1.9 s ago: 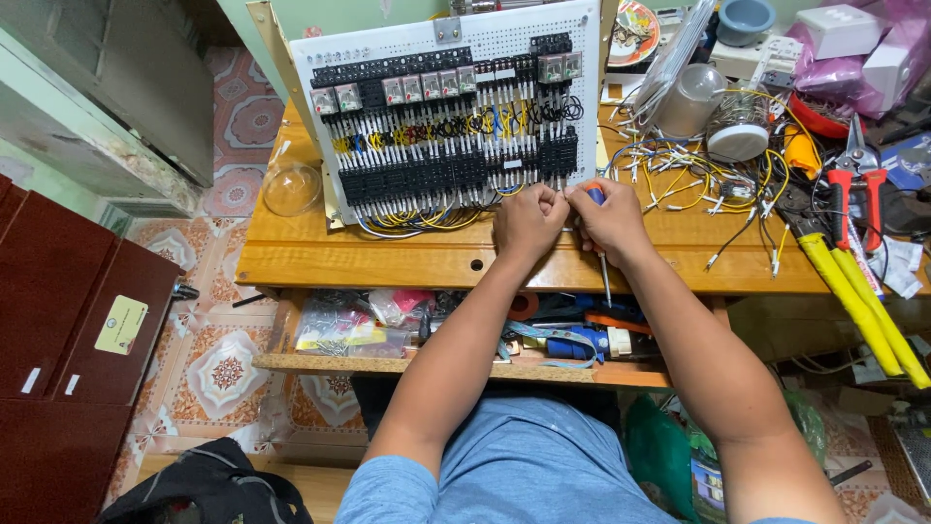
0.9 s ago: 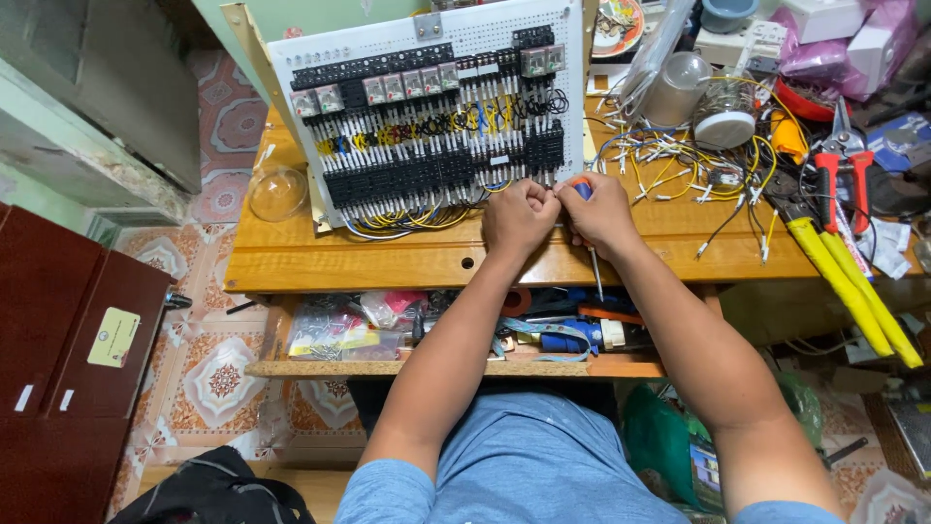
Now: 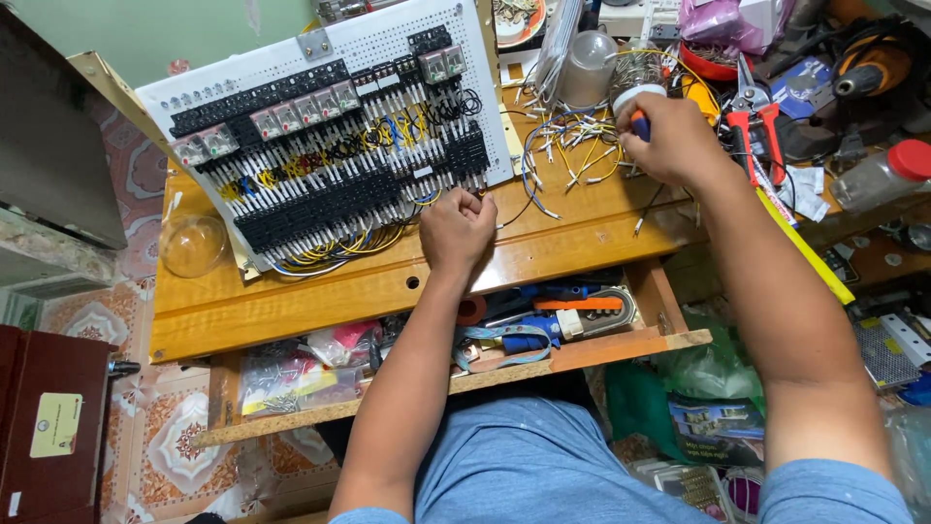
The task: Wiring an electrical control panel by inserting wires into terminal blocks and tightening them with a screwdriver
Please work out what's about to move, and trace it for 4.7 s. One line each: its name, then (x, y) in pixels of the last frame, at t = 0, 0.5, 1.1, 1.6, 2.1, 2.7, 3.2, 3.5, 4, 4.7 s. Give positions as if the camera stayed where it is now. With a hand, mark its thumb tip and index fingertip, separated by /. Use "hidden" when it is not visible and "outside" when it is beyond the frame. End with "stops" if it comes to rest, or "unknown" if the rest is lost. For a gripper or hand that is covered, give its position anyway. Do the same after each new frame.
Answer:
blue and orange screwdriver: (642, 131) (610, 151) (613, 160) (616, 148) (614, 134) (532, 206) (536, 216) stops
short wire with white end sleeves: (482, 194) (480, 190) (482, 190) (481, 189) (485, 187) (490, 197) (492, 204) stops
left hand: (486, 198)/(481, 218) (487, 197)/(481, 215) (490, 195)/(484, 217) (490, 194)/(485, 216) (495, 192)/(489, 203) (514, 202)/(502, 169) (501, 203)/(483, 168) (501, 199)/(484, 171) (501, 199)/(486, 181) (502, 200)/(490, 186)
right hand: (625, 136)/(623, 128) (605, 160)/(594, 142) (611, 170)/(593, 158) (607, 162)/(603, 144) (585, 136)/(582, 132) (497, 204)/(498, 201) (506, 213)/(496, 199) (497, 217)/(496, 198) (500, 217)/(503, 208) (505, 219)/(509, 220)

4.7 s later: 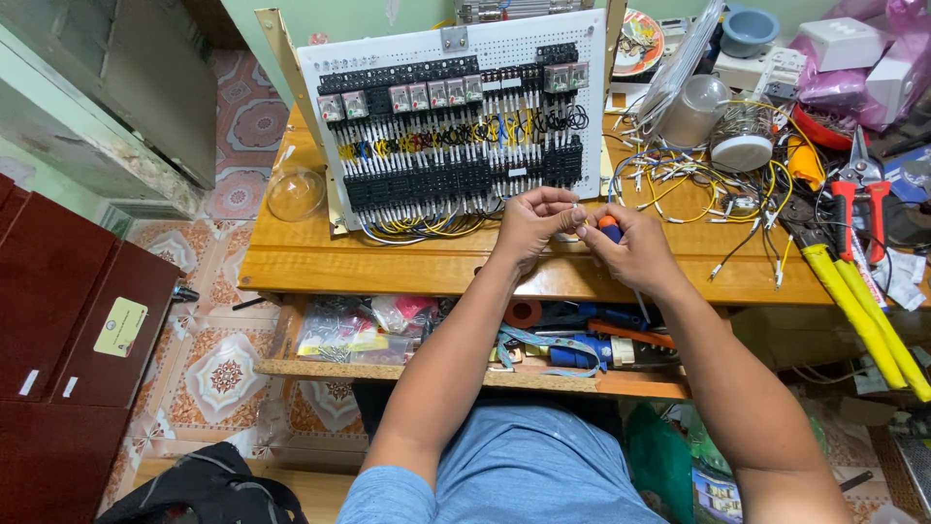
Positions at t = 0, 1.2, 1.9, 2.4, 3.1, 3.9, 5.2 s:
blue and orange screwdriver: (612, 233) (617, 233) (618, 231) (630, 228) stops
short wire with white end sleeves: (576, 217) (578, 214) (580, 209) (586, 206) stops
right hand: (583, 230)/(586, 232) (585, 228)/(584, 231) (583, 218)/(584, 220) (590, 214)/(601, 202) (603, 203)/(601, 200) (604, 205)/(603, 200) (601, 209)/(600, 210)

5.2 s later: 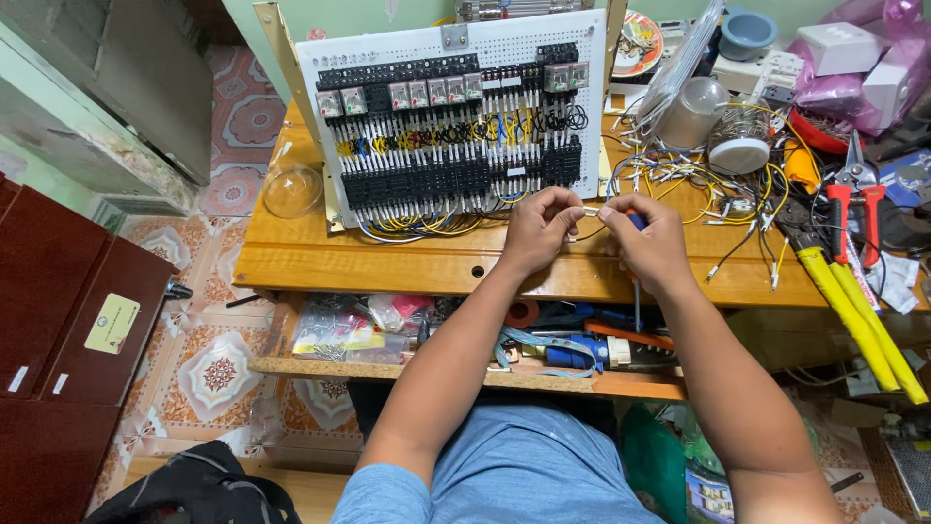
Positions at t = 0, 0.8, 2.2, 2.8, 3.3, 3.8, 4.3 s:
blue and orange screwdriver: (637, 230) (631, 249) (640, 232) (651, 217) (665, 204) (621, 197) (603, 201)
short wire with white end sleeves: (589, 211) (590, 214) (585, 209) (575, 205) (573, 204) (570, 201) (568, 198)
left hand: (582, 206)/(582, 204) (588, 216)/(582, 219) (580, 209)/(579, 210) (571, 202)/(572, 209) (569, 202)/(569, 213) stops
right hand: (601, 210)/(600, 212) (600, 207)/(600, 212) (617, 216)/(619, 189) (640, 200)/(651, 180) (665, 181)/(683, 171) (605, 194)/(626, 201) (586, 205)/(598, 203)

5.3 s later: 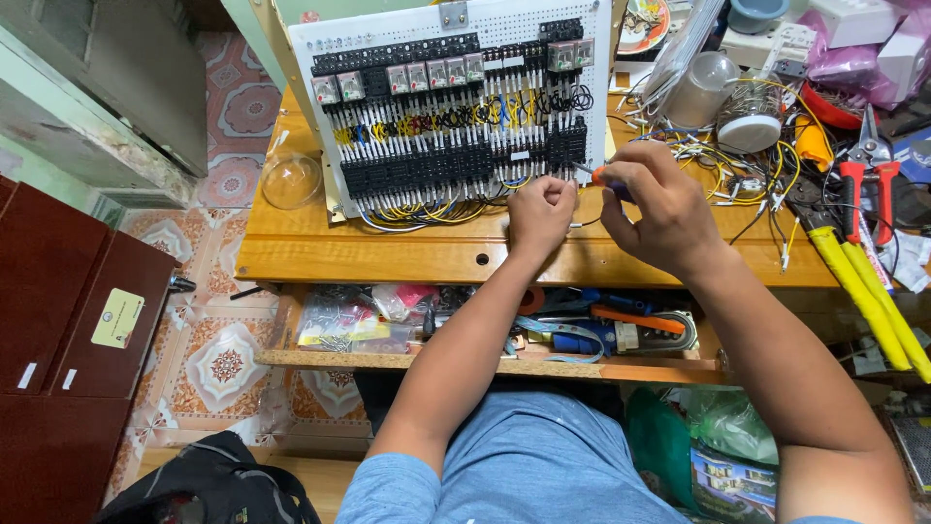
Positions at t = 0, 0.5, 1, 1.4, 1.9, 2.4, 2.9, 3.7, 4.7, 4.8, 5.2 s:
blue and orange screwdriver: (611, 180) (611, 179) (602, 176) (608, 181) (599, 176) (604, 179) (609, 185) (609, 182) (634, 179) stops
right hand: (607, 185)/(601, 178) (604, 179)/(604, 180) (603, 180)/(595, 181) (602, 180)/(601, 175) (605, 184)/(595, 179) (614, 198)/(599, 185) (607, 196)/(605, 163) (606, 182)/(611, 172) (630, 190)/(633, 165) (622, 180)/(641, 163) (613, 186)/(632, 166)

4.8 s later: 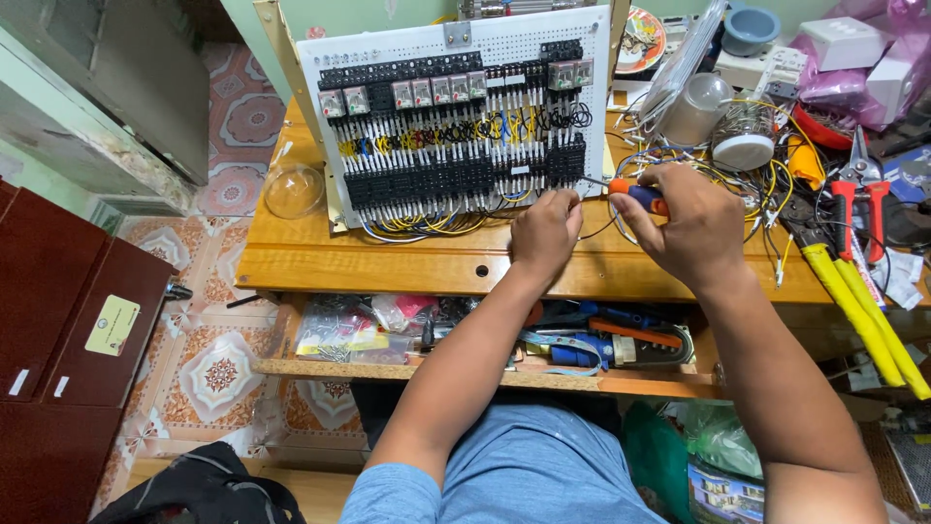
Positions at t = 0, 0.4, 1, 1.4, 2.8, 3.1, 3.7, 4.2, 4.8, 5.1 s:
blue and orange screwdriver: (636, 195) (629, 196) (676, 183) (628, 228) (608, 240) stops
right hand: (622, 196)/(640, 180) (613, 201)/(632, 182) (676, 175)/(714, 148) (608, 188)/(601, 180) (581, 191)/(580, 191) stops

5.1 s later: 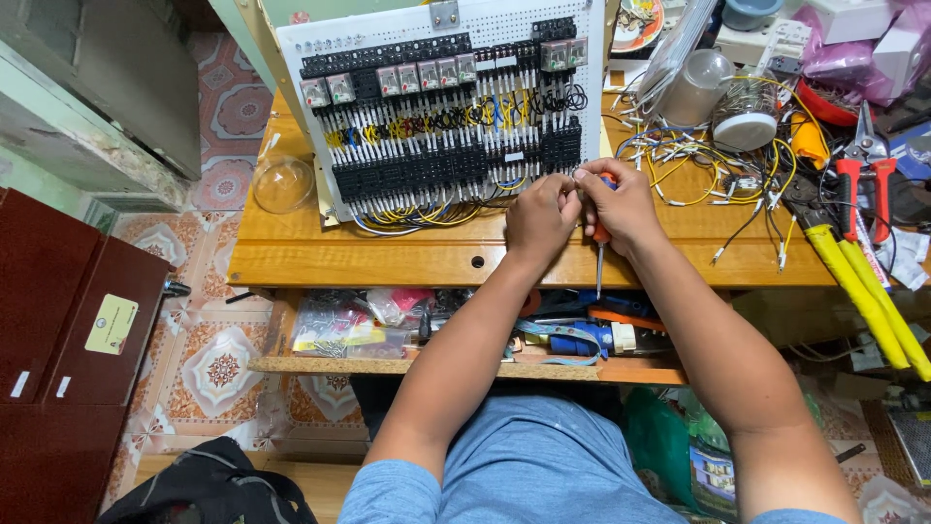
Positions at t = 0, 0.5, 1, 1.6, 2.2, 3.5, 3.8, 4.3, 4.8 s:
blue and orange screwdriver: (601, 226) (601, 225) (601, 225) (601, 224) (610, 225) (649, 179) (648, 180) (638, 183) (621, 191)
right hand: (576, 174)/(575, 172) (575, 173)/(575, 172) (574, 174)/(575, 172) (577, 171)/(576, 169) (582, 178)/(580, 170) (637, 176)/(664, 185) (637, 177)/(662, 188) (625, 182)/(650, 194) (606, 195)/(629, 183)

